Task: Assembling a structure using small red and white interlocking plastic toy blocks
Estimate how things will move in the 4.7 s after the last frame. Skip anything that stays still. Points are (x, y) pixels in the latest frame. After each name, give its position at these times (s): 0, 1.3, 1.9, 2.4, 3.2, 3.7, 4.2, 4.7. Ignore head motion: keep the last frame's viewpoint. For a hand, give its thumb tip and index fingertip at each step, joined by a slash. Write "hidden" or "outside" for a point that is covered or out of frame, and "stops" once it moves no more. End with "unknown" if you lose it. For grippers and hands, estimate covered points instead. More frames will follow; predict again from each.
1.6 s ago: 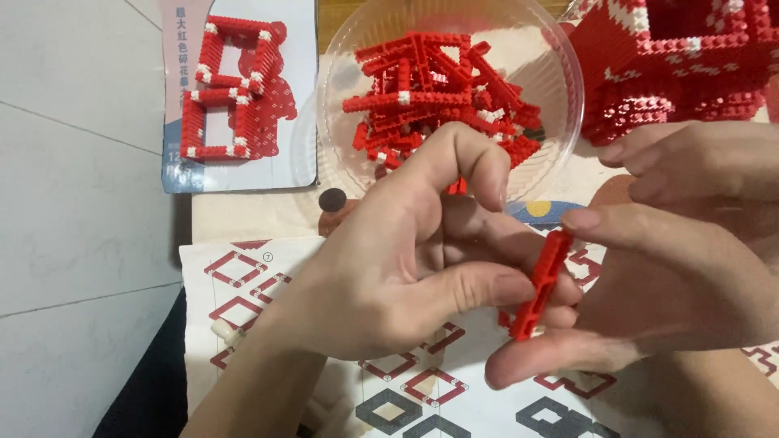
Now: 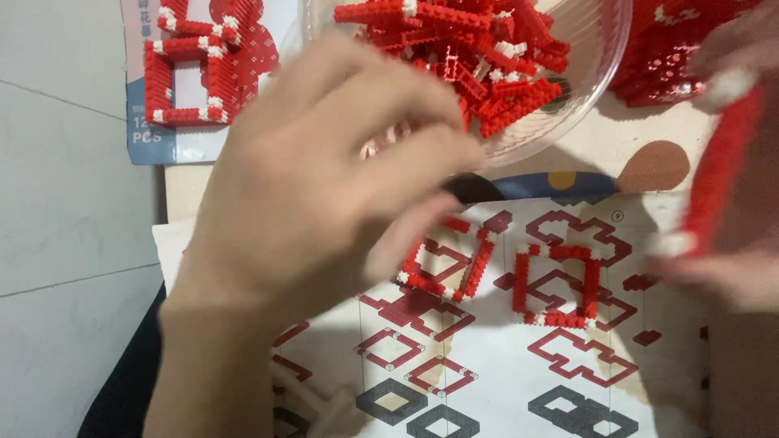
red block strip with white ends: (716, 164) (579, 193) (603, 137) hidden hidden hidden (567, 54) (585, 40)
left hand: (467, 182)/(450, 181) (478, 242)/(471, 210) (606, 136)/(617, 126) (431, 98)/(463, 100) (416, 113)/(430, 104) (446, 97)/(469, 84) (442, 121)/(475, 117) (429, 83)/(474, 85)
right hand: (673, 188)/(699, 79) (551, 281)/(599, 116) (616, 150)/(620, 132) (604, 96)/(757, 31) outside outside (587, 19)/outside outside

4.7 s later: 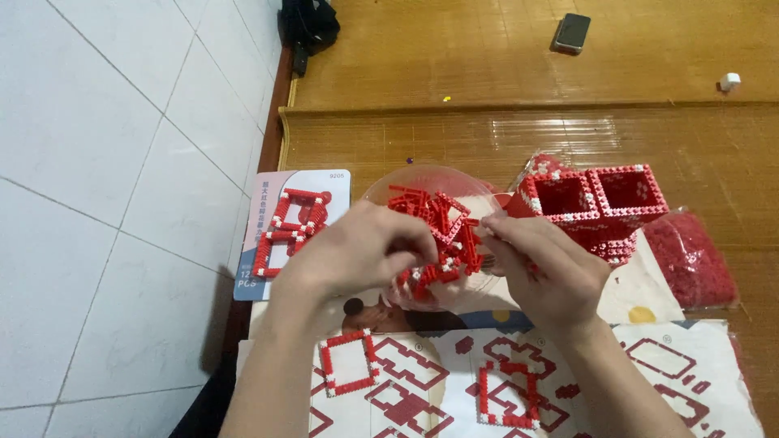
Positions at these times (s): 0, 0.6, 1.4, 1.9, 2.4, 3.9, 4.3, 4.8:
red block strip with white ends: (469, 253) (473, 248) (504, 233) (509, 246) (512, 230) (503, 244) (515, 235) (501, 219)
left hand: (414, 261)/(435, 262) (443, 256)/(454, 246) (403, 265)/(433, 269) (421, 274)/(434, 277) (427, 297)/(431, 291) (416, 267)/(426, 274) (443, 257)/(461, 243) (421, 275)/(443, 260)
right hand: (483, 232)/(483, 220) (476, 255)/(481, 246) (512, 216)/(513, 205) (506, 232)/(520, 226) (465, 207)/(466, 199) (483, 221)/(492, 209) (508, 195)/(502, 187) (480, 225)/(479, 212)

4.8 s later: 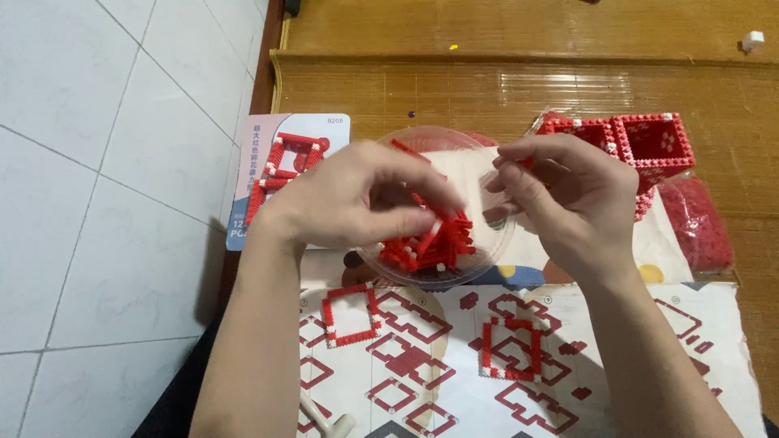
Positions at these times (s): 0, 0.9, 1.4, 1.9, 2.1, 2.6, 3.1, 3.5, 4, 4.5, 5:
red block strip with white ends: (523, 167) (534, 192) (511, 201) (514, 196) (530, 189) (532, 187) (518, 190) (519, 192) (604, 162) (697, 128) (685, 123)
angled red block strips: hidden (457, 204) (437, 180) (437, 183) (440, 191) hidden hidden hidden hidden hidden hidden
left hand: (434, 224)/(459, 210) (413, 208)/(429, 202) (425, 194)/(446, 177) (421, 181)/(447, 157) (411, 190)/(433, 178) (407, 208)/(433, 198) (441, 232)/(465, 235) (427, 224)/(435, 230) (413, 218)/(426, 228) (411, 210)/(423, 211) (437, 210)/(432, 216)
right hand: (500, 173)/(499, 159) (529, 170)/(536, 168) (473, 204)/(471, 187) (480, 195)/(473, 184) (496, 182)/(482, 173) (495, 180)/(484, 172) (496, 197)/(477, 193) (492, 200)/(477, 193) (574, 158)/(559, 135) (732, 103)/(753, 71) (721, 116)/(736, 60)

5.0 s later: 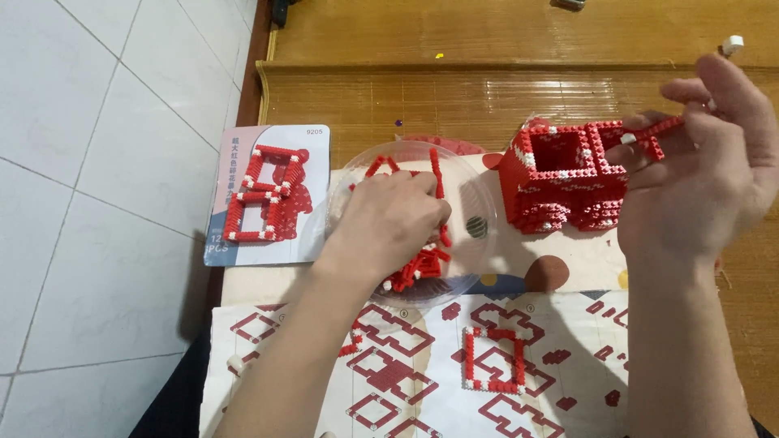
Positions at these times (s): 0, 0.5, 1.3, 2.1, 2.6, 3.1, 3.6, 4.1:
red block strip with white ends: (655, 129) (645, 128) (596, 136) (462, 240) (475, 249) (459, 215) (472, 193) (498, 169)
U-shaped red block piece: hidden hidden hidden hidden (413, 251) (389, 224) (400, 219) (427, 254)
left hand: (419, 218)/(414, 225) (377, 223)/(389, 228) (443, 228)/(443, 229) (361, 223)/(375, 239) (386, 241)/(406, 246) (383, 233)/(430, 220) (428, 252)/(445, 187) (425, 265)/(409, 220)
right hand: (689, 121)/(701, 66) (671, 126)/(694, 54) (610, 129)/(624, 75) (453, 258)/(432, 231) (463, 252)/(443, 224) (432, 254)/(443, 218) (438, 217)/(447, 205) (471, 196)/(474, 188)

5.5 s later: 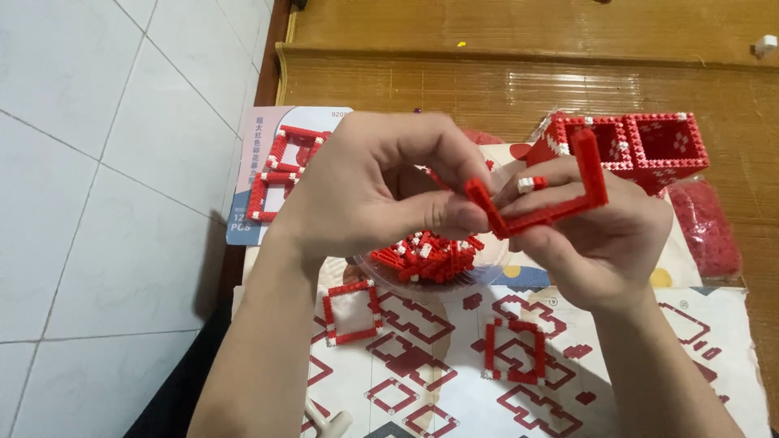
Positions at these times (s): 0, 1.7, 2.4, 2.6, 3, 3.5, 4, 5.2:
red block strip with white ends: (532, 186) hidden (533, 205) (541, 171) (532, 154) (493, 178) (536, 171) (513, 159)
U-shaped red block piece: (548, 213) (492, 164) (506, 166) (508, 178) (471, 246) (497, 203) hidden (494, 171)
left hand: (481, 212)/(480, 194) (442, 172)/(454, 164) (473, 155)/(479, 151) (470, 167)/(479, 168) (464, 249)/(427, 259) (468, 199)/(485, 197) (467, 205)/(482, 216) (483, 172)/(498, 170)
right hand: (525, 229)/(510, 215) (501, 162)/(513, 153) (489, 176)/(502, 165) (512, 177)/(512, 159) (549, 136)/(537, 155) (497, 213)/(482, 192) (563, 142)/(549, 158) (479, 181)/(482, 176)

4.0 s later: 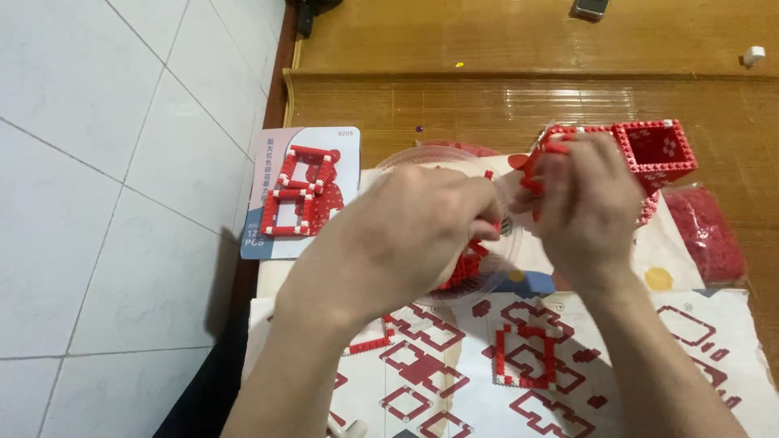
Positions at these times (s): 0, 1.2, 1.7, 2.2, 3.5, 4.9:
red block strip with white ends: (536, 183) (513, 172) (500, 188) (515, 198) (523, 205) hidden
U-shaped red block piece: hidden (496, 183) (465, 152) (490, 176) hidden hidden
left hand: (473, 215)/(486, 225) (487, 184)/(500, 181) (473, 157)/(477, 153) (486, 181)/(502, 165) (463, 182)/(456, 176) (369, 234)/(370, 230)
right hand: (559, 155)/(547, 170) (482, 193)/(485, 188) (492, 206)/(518, 196) (514, 206)/(511, 167) (534, 181)/(511, 152) (572, 191)/(552, 170)

